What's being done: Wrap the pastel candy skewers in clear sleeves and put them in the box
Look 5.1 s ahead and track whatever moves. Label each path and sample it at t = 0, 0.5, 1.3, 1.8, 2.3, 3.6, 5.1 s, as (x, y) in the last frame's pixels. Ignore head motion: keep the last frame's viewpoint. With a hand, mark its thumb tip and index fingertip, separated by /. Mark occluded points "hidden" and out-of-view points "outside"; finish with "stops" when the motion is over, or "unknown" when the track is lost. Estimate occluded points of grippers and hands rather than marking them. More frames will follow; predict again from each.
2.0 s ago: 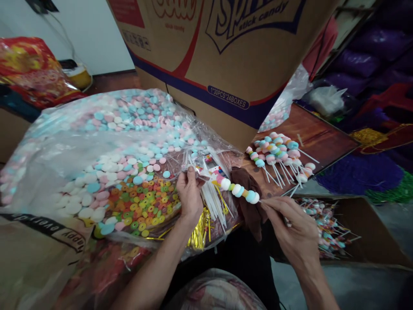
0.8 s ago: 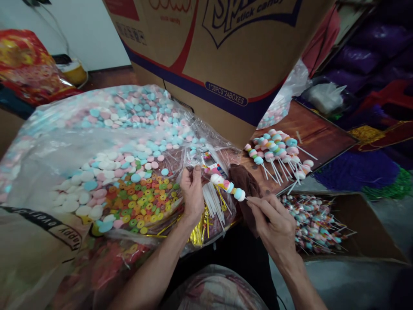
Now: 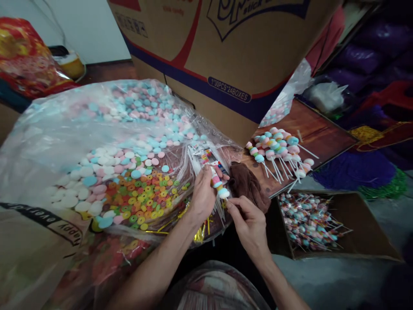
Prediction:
pastel candy skewer: (219, 184) (217, 183) (214, 174) (211, 168) (206, 164) (204, 154) (229, 170)
clear printed sleeve: (210, 165) (211, 164) (211, 167) (209, 164) (204, 162) (204, 152) (230, 167)
left hand: (211, 163)/(219, 174) (214, 162)/(219, 170) (217, 165)/(219, 172) (219, 168)/(222, 173) (220, 176)/(230, 179) (206, 172)/(202, 175) (221, 185)/(214, 192)
right hand: (230, 203)/(225, 206) (227, 199)/(222, 202) (221, 191)/(215, 194) (223, 198)/(223, 209) (218, 187)/(219, 197) (219, 222)/(216, 224) (226, 188)/(227, 192)

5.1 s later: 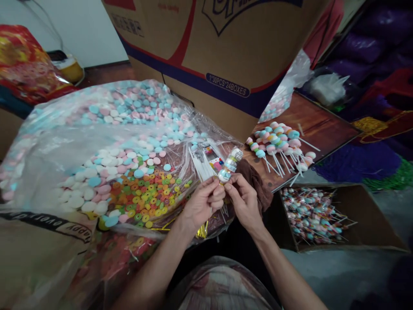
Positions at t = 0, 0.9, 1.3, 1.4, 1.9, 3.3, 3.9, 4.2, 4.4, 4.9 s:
pastel candy skewer: (230, 165) (229, 164) (232, 165) (220, 192) (251, 168) hidden hidden hidden hidden hidden
clear printed sleeve: (231, 163) (229, 161) (233, 161) (217, 194) (250, 164) hidden hidden hidden hidden hidden
gold twist tie: (224, 183) (224, 180) (227, 189) (238, 182) hidden hidden hidden hidden hidden hidden
clear printed sleeve: hidden hidden hidden hidden hidden (229, 168) (225, 166) (231, 166) (231, 166) (220, 163)
left hand: (222, 180)/(216, 188) (228, 181)/(222, 181) (226, 168)/(233, 176) (224, 167)/(234, 180) (268, 189)/(266, 198) (227, 162)/(226, 166) (228, 160)/(224, 164) (222, 157)/(219, 161) (220, 157)/(216, 161) (207, 154)/(205, 160)
right hand: (228, 183)/(228, 187) (234, 186)/(224, 183) (238, 183)/(234, 188) (243, 182)/(239, 188) (260, 201)/(255, 208) (239, 175)/(239, 170) (239, 170)/(238, 178) (246, 167)/(244, 179) (246, 169)/(248, 182) (267, 161)/(262, 164)

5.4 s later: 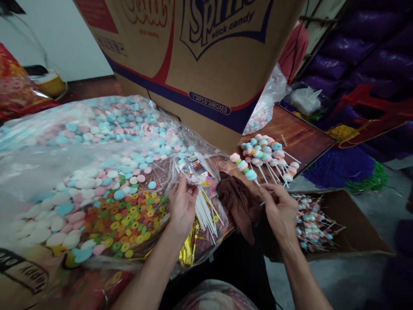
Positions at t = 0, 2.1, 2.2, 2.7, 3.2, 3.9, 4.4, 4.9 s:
pastel candy skewer with blue base: (245, 168) (217, 197) (217, 195) (212, 199) (210, 197) (211, 198) (207, 187) (208, 184)
clear printed sleeve: (194, 178) (194, 175) (196, 175) (202, 179) (202, 178) stops
left hand: (184, 171)/(186, 176) (191, 173)/(191, 177) (195, 173)/(197, 177) (200, 175)/(209, 181) (203, 177)/(211, 183) (202, 175)/(210, 185) (211, 179)/(216, 186) (212, 179)/(216, 184)
right hand: (261, 187)/(259, 188) (240, 216)/(240, 224) (238, 215)/(238, 223) (225, 222)/(223, 230) (221, 219)/(218, 226) (225, 223)/(221, 229) (220, 218)/(216, 224) (221, 212)/(219, 218)

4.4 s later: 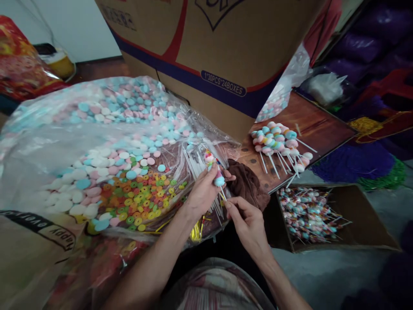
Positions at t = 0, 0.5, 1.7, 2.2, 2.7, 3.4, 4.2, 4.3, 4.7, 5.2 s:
pastel candy skewer with blue base: (216, 171) (216, 168) (202, 157) (181, 149) (179, 149) (185, 156) (204, 162) (208, 164) (217, 165) (223, 166)
clear printed sleeve: (212, 162) (213, 160) (200, 153) (181, 146) (179, 145) (186, 153) (206, 158) (209, 159) (219, 160) (226, 161)
left hand: (220, 163)/(224, 171) (221, 163)/(224, 169) (214, 178)/(218, 177) (187, 162)/(183, 171) (183, 167)/(179, 171) (188, 171)/(183, 173) (201, 175)/(195, 175) (204, 177)/(198, 176) (211, 178)/(208, 181) (215, 180)/(210, 187)
right hand: (227, 201)/(223, 207) (229, 195)/(226, 202) (213, 182)/(212, 197) (213, 206)/(206, 207) (209, 196)/(207, 200) (223, 189)/(222, 191) (220, 185)/(215, 187) (216, 185)/(212, 188) (215, 183)/(217, 186) (220, 184)/(222, 189)

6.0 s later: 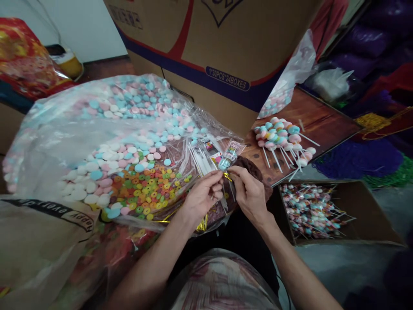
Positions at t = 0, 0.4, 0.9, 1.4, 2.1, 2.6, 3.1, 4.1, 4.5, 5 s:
pastel candy skewer with blue base: (229, 158) (233, 156) (222, 169) (241, 182) (319, 205) hidden hidden hidden hidden hidden
clear printed sleeve: (232, 153) (237, 151) (221, 165) (237, 179) (321, 202) hidden hidden hidden hidden hidden
bunch of gold twist ties: (202, 222) (202, 222) (202, 222) (202, 222) (202, 206) (186, 211) (173, 209) (200, 194) (197, 210) (197, 210)
left hand: (226, 173)/(222, 175) (227, 169)/(226, 172) (223, 167)/(231, 183) (259, 189)/(259, 196) (204, 206)/(193, 196) (174, 202)/(169, 209) (170, 202)/(167, 205) (198, 196)/(199, 188) (218, 160)/(218, 161) (216, 157)/(211, 156)
right hand: (235, 177)/(227, 174) (232, 175)/(226, 178) (234, 173)/(231, 177) (261, 198)/(258, 193) (296, 219)/(285, 220) (212, 209)/(202, 196) (197, 206)/(196, 207) (217, 178)/(214, 177) (242, 181)/(237, 177) (239, 177)/(239, 173)

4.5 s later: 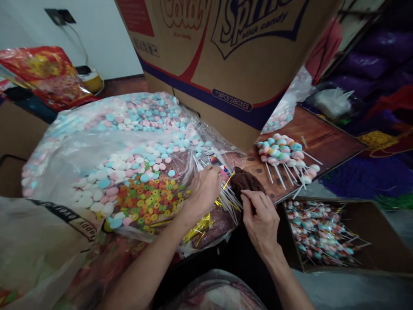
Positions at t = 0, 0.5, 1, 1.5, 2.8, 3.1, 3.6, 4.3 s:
clear printed sleeve: hidden hidden (217, 170) (221, 172) (226, 173) (228, 173) (221, 168) (212, 165)
left hand: (222, 174)/(222, 175) (220, 169)/(215, 168) (215, 164)/(212, 161) (213, 162)/(216, 163) (219, 165)/(212, 167) (222, 167)/(218, 168) (209, 160)/(204, 164) (203, 159)/(199, 164)
right hand: (245, 197)/(241, 192) (243, 192)/(243, 188) (242, 191)/(242, 187) (235, 181)/(233, 179) (237, 176)/(241, 190) (242, 177)/(246, 190) (286, 162)/(284, 167) (272, 181)/(268, 184)

